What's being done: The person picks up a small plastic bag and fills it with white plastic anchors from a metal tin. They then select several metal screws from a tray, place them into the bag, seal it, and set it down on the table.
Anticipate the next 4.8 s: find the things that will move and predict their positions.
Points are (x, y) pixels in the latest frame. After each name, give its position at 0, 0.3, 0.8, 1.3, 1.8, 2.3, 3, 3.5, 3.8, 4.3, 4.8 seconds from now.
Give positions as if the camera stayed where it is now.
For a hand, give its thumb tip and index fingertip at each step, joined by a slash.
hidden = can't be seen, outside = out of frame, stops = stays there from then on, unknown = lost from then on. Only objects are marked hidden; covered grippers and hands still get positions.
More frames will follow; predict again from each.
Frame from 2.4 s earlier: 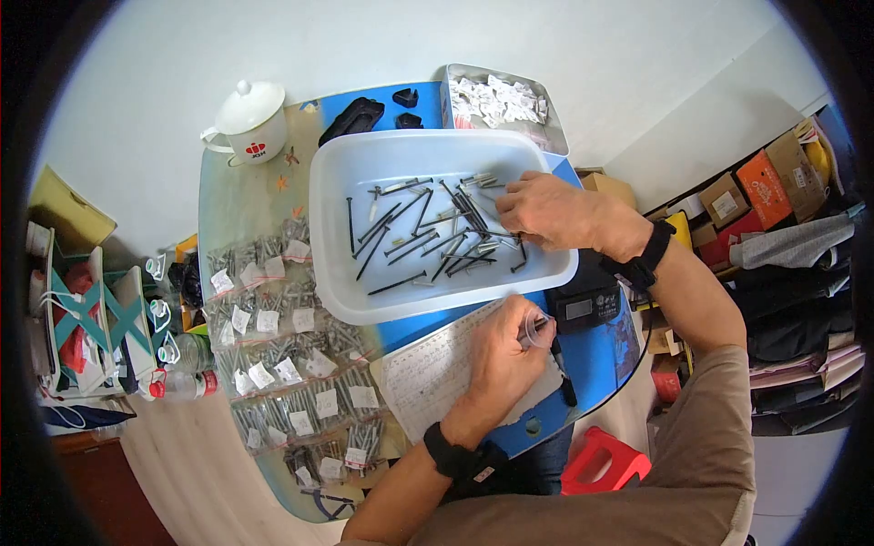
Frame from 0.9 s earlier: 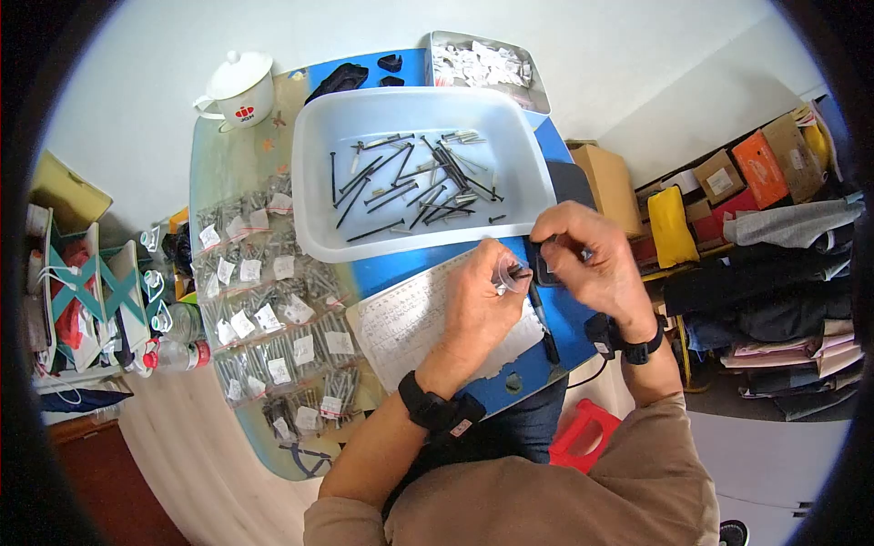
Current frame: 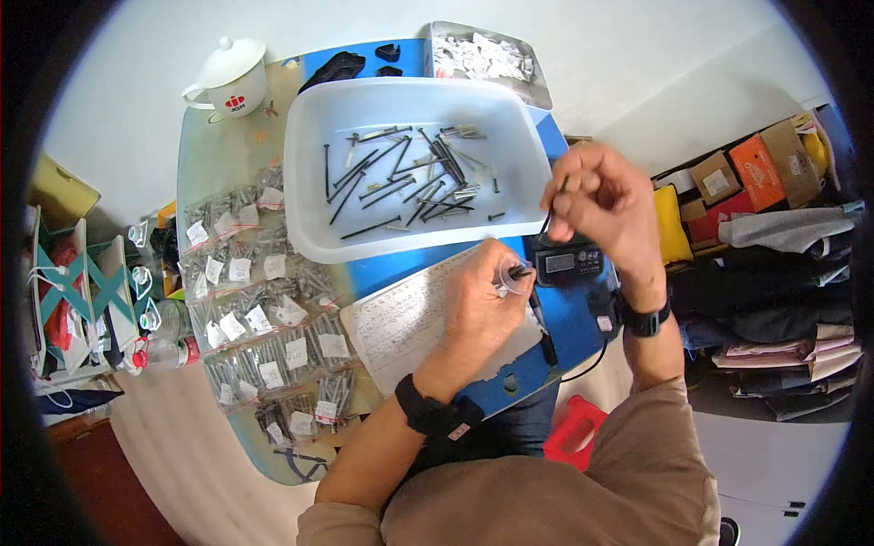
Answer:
long black screw: (548, 221) (528, 274) (526, 273) hidden hidden hidden hidden hidden hidden hidden hidden
bunch of black screws: (448, 160) (448, 160) (448, 160) (448, 160) (436, 147) (474, 143) (546, 247) (525, 273) stops
right hand: (557, 200)/(554, 178) (552, 267)/(556, 251) (538, 281)/(542, 266) (465, 164)/(473, 157) (454, 163)/(463, 156) (482, 159)/(484, 153) (593, 253)/(592, 238) (567, 275)/(568, 267) (557, 275)/(558, 265) (560, 275)/(560, 261) (566, 274)/(546, 246)

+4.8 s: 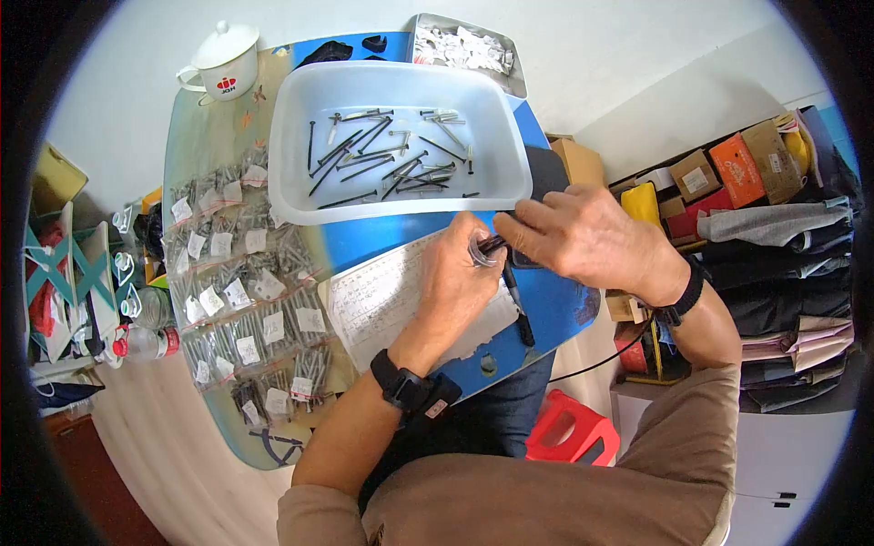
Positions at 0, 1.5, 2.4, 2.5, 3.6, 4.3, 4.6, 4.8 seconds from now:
small clear plastic bag: (483, 250) (480, 253) (478, 252) (477, 246) (460, 290) (462, 300) (464, 294) (455, 293)
bunch of black screws: (493, 244) (494, 247) (490, 248) (518, 218) (507, 315) hidden hidden hidden
left hand: (500, 249)/(485, 240) (503, 249)/(490, 243) (500, 252)/(489, 238) (498, 251)/(484, 245) (490, 293)/(470, 291) (492, 293)/(486, 269) (488, 288)/(471, 285) (484, 281)/(463, 283)
right hand: (540, 246)/(520, 218) (501, 249)/(500, 230) (491, 240)/(493, 213) (516, 230)/(513, 217) (538, 302)/(539, 295) (478, 302)/(473, 286) (486, 212)/(485, 200) (448, 139)/(445, 132)

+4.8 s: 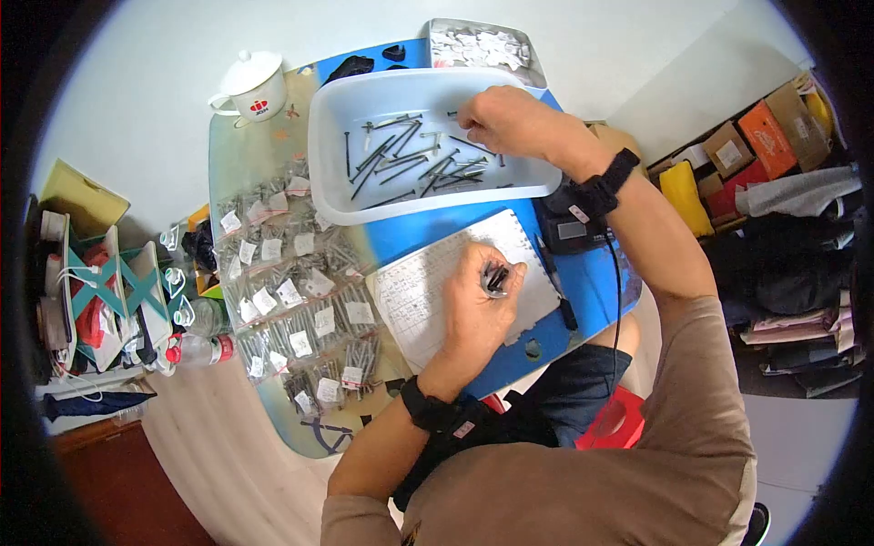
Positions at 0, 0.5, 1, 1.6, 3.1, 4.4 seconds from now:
long black screw: (468, 143) (475, 119) (500, 267) (503, 264) hidden hidden
few black screws: hidden (432, 167) (432, 167) (432, 167) (440, 175) (491, 263)
left hand: (521, 266)/(501, 269) (519, 262)/(495, 258) (513, 263)/(494, 256) stops
right hand: (475, 135)/(471, 130) (494, 125)/(485, 115) (508, 274)/(501, 265) (511, 272)/(505, 261) (454, 177)/(454, 169) (527, 275)/(525, 263)

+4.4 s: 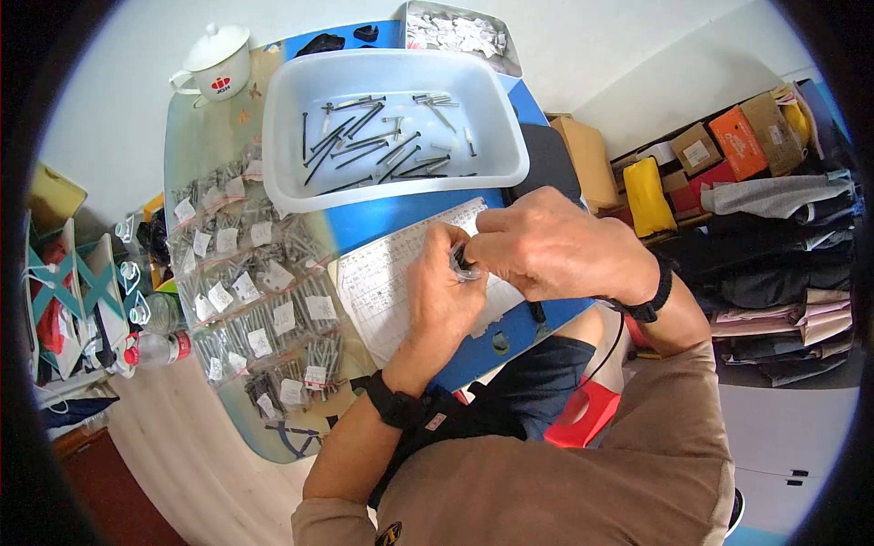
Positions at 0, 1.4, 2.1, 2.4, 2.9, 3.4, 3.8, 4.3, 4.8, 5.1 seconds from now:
long black screw: (426, 167) (426, 167) (420, 155) (472, 167) (469, 255) (464, 261) (465, 264) hidden hidden hidden
right hand: (500, 268)/(499, 256) (456, 169)/(447, 160) (429, 157)/(429, 148) (475, 156)/(462, 127) (484, 260)/(489, 246) (479, 269)/(484, 256) (479, 274)/(483, 261) (467, 276)/(467, 262) (435, 150)/(435, 143) (436, 172)/(440, 164)

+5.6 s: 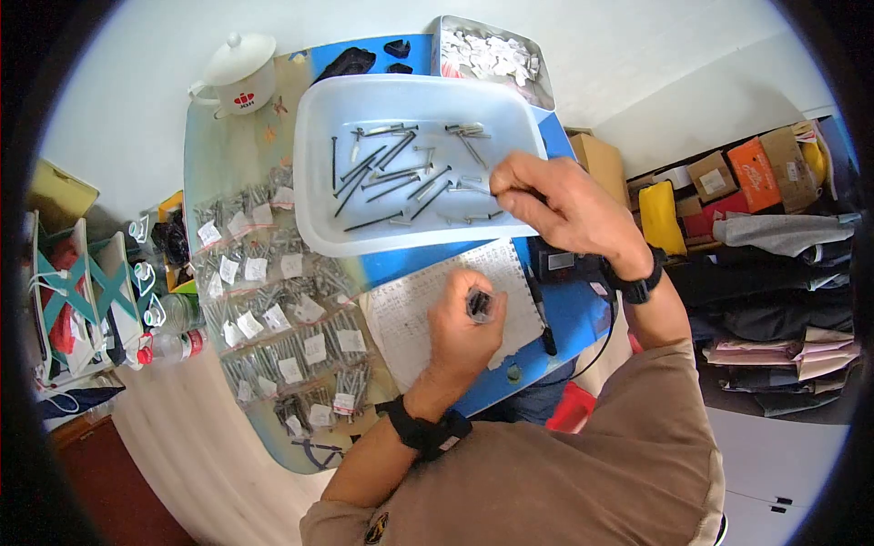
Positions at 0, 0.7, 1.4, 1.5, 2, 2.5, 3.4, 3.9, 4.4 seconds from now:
long black screw: (500, 195) (500, 315) (493, 295) (494, 296) (493, 294) hidden hidden hidden hidden
long black screw: (430, 201) (430, 201) (430, 201) (421, 204) (451, 178) (513, 266) (495, 299) hidden hidden
long black screw: (429, 183) (429, 183) (429, 183) (429, 183) (429, 183) (429, 183) (429, 183) (419, 180) (456, 150)
right hand: (506, 206)/(509, 197) (524, 315)/(519, 308) (454, 186)/(439, 179) (446, 190)/(434, 186) (462, 183)/(444, 171) (510, 285)/(515, 230) (497, 308)/(493, 289) (428, 183)/(416, 175) (464, 178)/(452, 160)

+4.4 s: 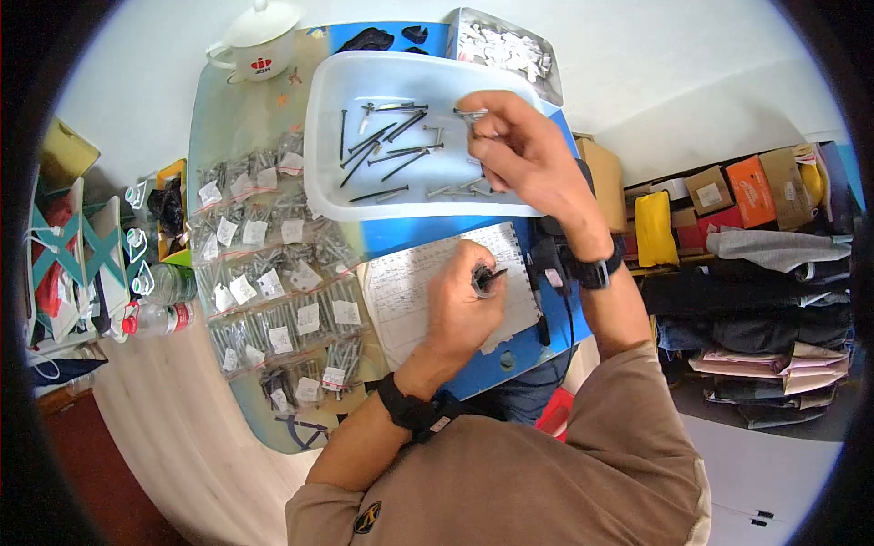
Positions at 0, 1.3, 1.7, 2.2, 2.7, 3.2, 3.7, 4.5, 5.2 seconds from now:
long black screw: (471, 127) (495, 271) (509, 274) hidden hidden hidden hidden hidden hidden
long black screw: (406, 150) (406, 150) (406, 150) (406, 150) (406, 150) (401, 155) (396, 161) (512, 276) (502, 278)
right hand: (477, 154)/(466, 136) (501, 279)/(495, 267) (511, 282)/(507, 278) (497, 301)/(499, 289) (498, 244)/(490, 234) (410, 172)/(396, 166) (418, 170)/(414, 161) (527, 264)/(536, 249) (515, 273)/(522, 257)

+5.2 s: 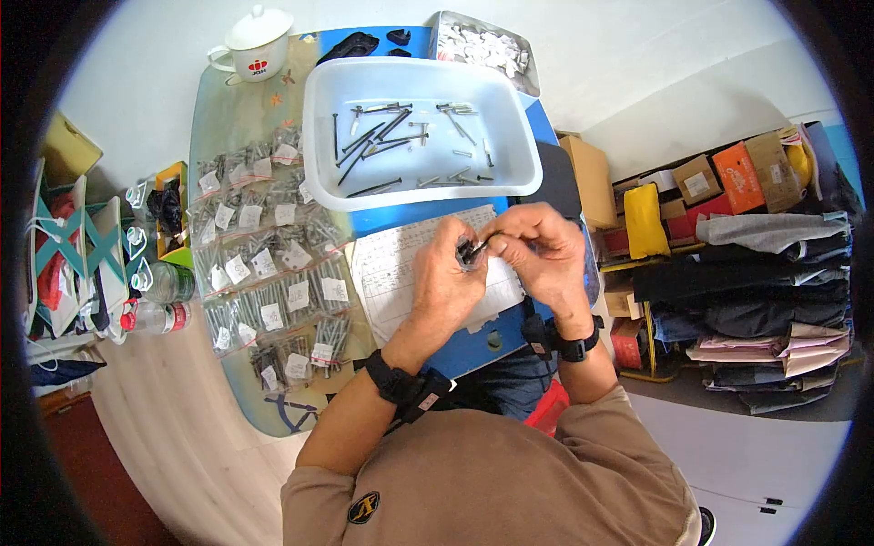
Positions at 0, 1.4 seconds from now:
right hand: (492, 243)/(497, 226) (474, 257)/(479, 227)

